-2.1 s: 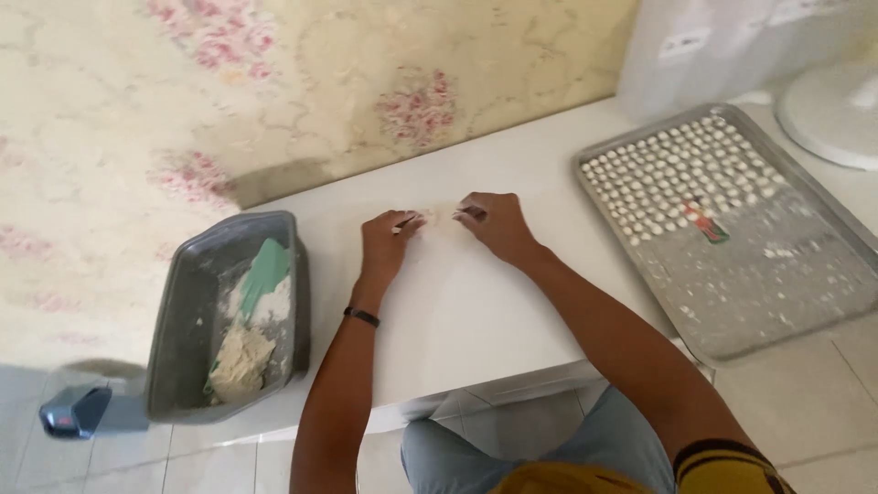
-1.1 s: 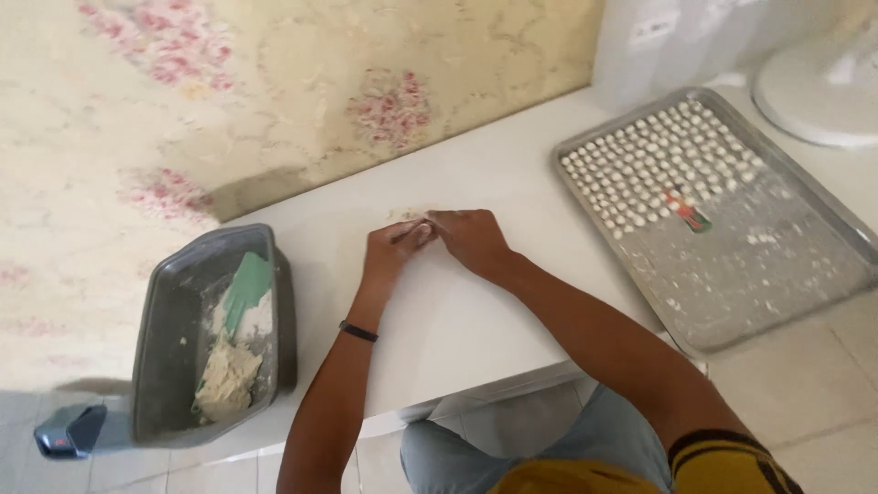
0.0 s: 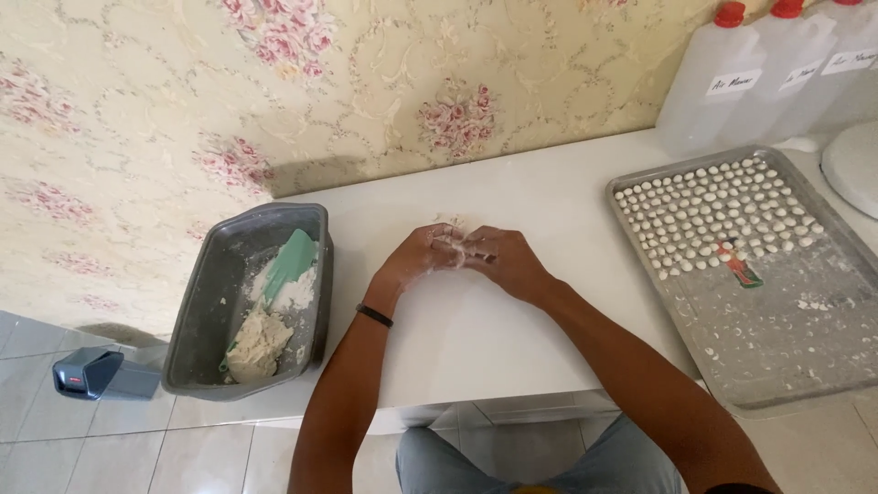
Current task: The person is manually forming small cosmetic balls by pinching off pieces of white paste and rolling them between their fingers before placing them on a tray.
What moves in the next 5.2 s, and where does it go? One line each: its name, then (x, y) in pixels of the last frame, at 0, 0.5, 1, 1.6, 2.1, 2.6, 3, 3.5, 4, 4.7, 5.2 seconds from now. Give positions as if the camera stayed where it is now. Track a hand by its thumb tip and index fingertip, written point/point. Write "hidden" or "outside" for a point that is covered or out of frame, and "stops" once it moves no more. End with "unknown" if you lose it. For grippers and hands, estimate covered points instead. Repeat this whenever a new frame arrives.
small white paste ball: (460, 250) (462, 248) (467, 238) (469, 243) (471, 239) (470, 241) (471, 232) (484, 228) (516, 234) (845, 224) (840, 236)
left hand: (459, 256)/(464, 237) (461, 247)/(464, 234) (464, 231)/(469, 224) (465, 246)/(468, 227) (466, 235)/(469, 218) (464, 232)/(475, 226) (458, 224)/(476, 229) (422, 205)/(434, 203) (431, 239)/(444, 222) (431, 234)/(435, 228) (433, 229)/(431, 223)
right hand: (462, 264)/(460, 255) (463, 262)/(462, 249) (474, 244)/(469, 235) (472, 251)/(468, 242) (472, 244)/(476, 237) (474, 251)/(475, 240) (481, 236)/(473, 231) (487, 235)/(481, 225) (519, 241)/(510, 231) (855, 231)/(846, 223) (843, 242)/(858, 243)

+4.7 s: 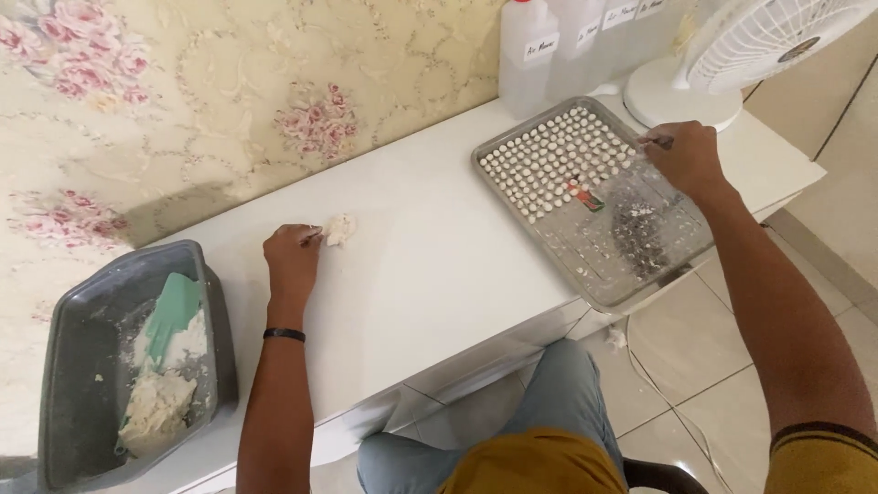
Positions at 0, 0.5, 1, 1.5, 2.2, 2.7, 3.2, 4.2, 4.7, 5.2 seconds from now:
small white paste ball: (641, 143) (642, 153) (635, 156) (637, 155) (628, 159) stops
left hand: (318, 237)/(321, 231) (317, 231)/(315, 226) (324, 231)/(321, 228) (329, 235)/(320, 228) (344, 231)/(341, 218) (342, 231)/(335, 214) (334, 219)/(344, 214) (333, 220)/(340, 215) (343, 233)/(342, 215) (342, 231)/(338, 208)
right hand: (649, 147)/(643, 142) (646, 158)/(656, 156) (644, 169)/(652, 170) (652, 160)/(653, 160) (418, 215)/(392, 216) (353, 236)/(340, 223) (353, 228)/(347, 220) (352, 228)/(344, 217) (352, 231)/(347, 222) (348, 239)/(347, 231)

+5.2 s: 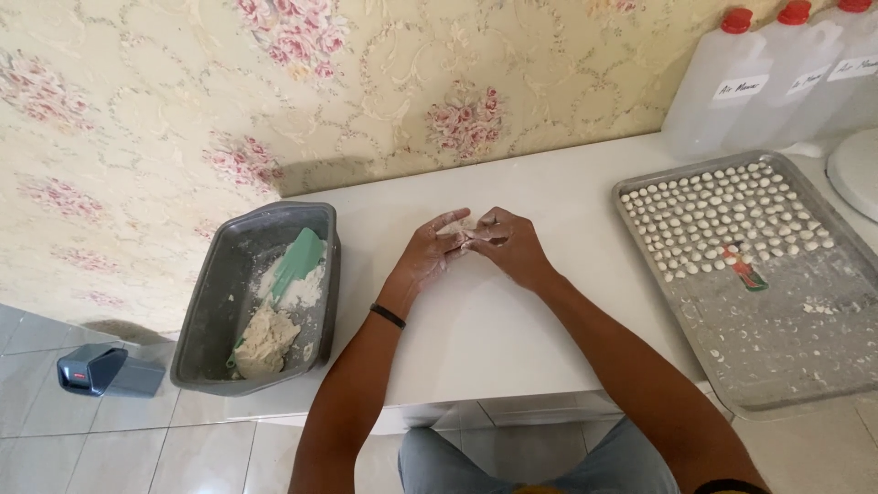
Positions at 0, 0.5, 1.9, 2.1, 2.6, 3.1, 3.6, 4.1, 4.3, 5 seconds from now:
small white paste ball: (466, 239) (472, 232) (475, 241) (473, 245) (469, 237) (469, 235) (478, 231) (427, 250) (434, 246) (446, 254)
left hand: (465, 235)/(465, 211) (473, 233)/(475, 227) (478, 246)/(477, 238) (477, 246)/(478, 241) (466, 229)/(475, 235) (462, 230)/(470, 235) (450, 211)/(478, 215) (371, 208)/(421, 184) (380, 212)/(437, 189) (373, 204)/(439, 181)
right hand: (471, 245)/(470, 237) (484, 237)/(481, 233) (481, 246)/(483, 243) (478, 252)/(482, 245) (475, 241)/(478, 232) (476, 238)/(473, 235) (483, 236)/(481, 229) (435, 280)/(423, 269) (430, 291)/(427, 243) (446, 265)/(449, 263)

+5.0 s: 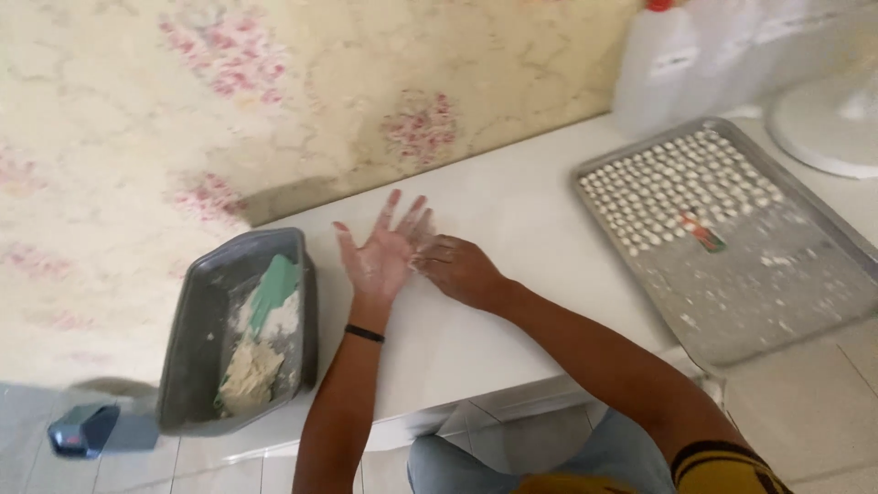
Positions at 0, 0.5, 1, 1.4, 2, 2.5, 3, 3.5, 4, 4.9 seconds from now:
small white paste ball: (414, 259) (564, 248) (637, 254) (642, 253) (644, 257) (637, 260) stops
left hand: (331, 221)/(396, 190) (433, 244)/(427, 232) (430, 250)/(423, 238) (427, 249)/(424, 240) (422, 240)/(420, 227) (425, 234)/(422, 220) (406, 228)/(399, 220) (412, 232)/(410, 227) (412, 231)/(411, 223) (412, 228)/(417, 222)
right hand: (413, 271)/(416, 268) (563, 258)/(561, 251) (650, 263)/(649, 247) (663, 264)/(650, 253) (671, 266)/(651, 259) (540, 245)/(533, 240) (438, 235)/(438, 222) (436, 232)/(436, 230) (431, 230)/(432, 224) (421, 235)/(418, 227)

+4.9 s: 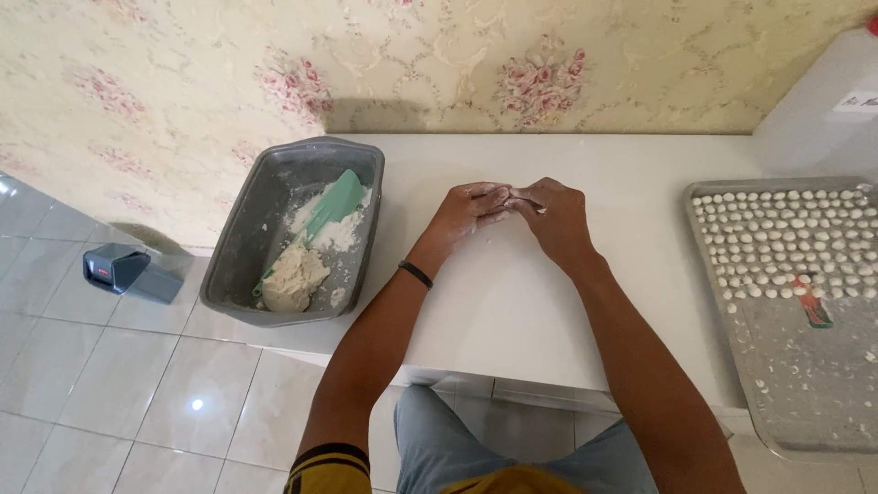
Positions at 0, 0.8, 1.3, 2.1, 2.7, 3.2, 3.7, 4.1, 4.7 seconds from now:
small white paste ball: (512, 198) (513, 196) (519, 189) (545, 187) (541, 189) (547, 187) (546, 187) (521, 200) (517, 197)
right hand: (515, 202)/(513, 193) (517, 200)/(520, 192) (530, 193)/(525, 186) (548, 189)/(541, 184) (543, 189)/(544, 184) (547, 192)/(544, 184) (548, 187)/(546, 185) (526, 205)/(526, 203) (520, 202)/(527, 198)

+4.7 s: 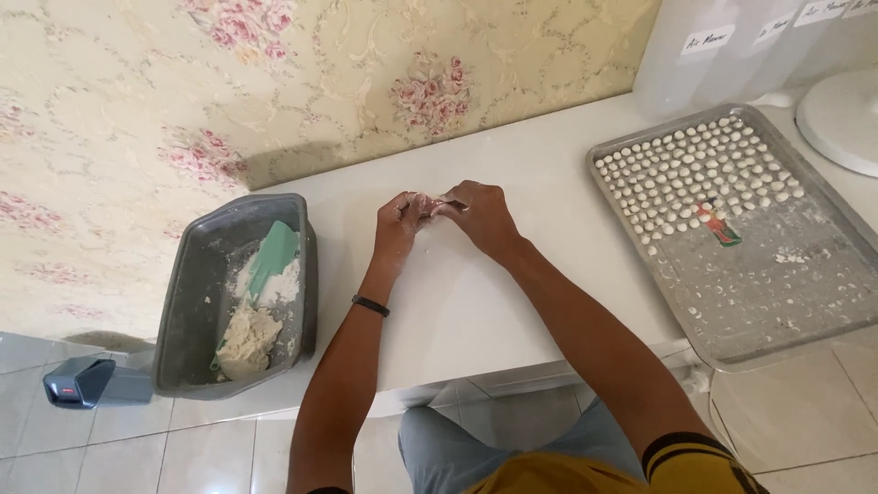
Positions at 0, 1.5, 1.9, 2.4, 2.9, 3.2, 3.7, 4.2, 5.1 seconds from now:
small white paste ball: (435, 204) (435, 195) (443, 195) (512, 189) (694, 239) (703, 238) (690, 234) (675, 241) (671, 246)
left hand: (421, 195)/(431, 198) (420, 200)/(422, 193) (425, 203)/(423, 192) (433, 213)/(428, 204) (437, 206)/(435, 198) (434, 205)/(439, 202) (438, 211)/(437, 205) (443, 212)/(442, 207) (446, 213)/(444, 211)
right hand: (438, 209)/(443, 204) (442, 199)/(438, 191) (445, 195)/(442, 187) (515, 191)/(521, 175) (683, 244)/(697, 224) (708, 236)/(702, 229) (692, 232)/(693, 226) (685, 243)/(689, 234) (699, 249)/(676, 241)

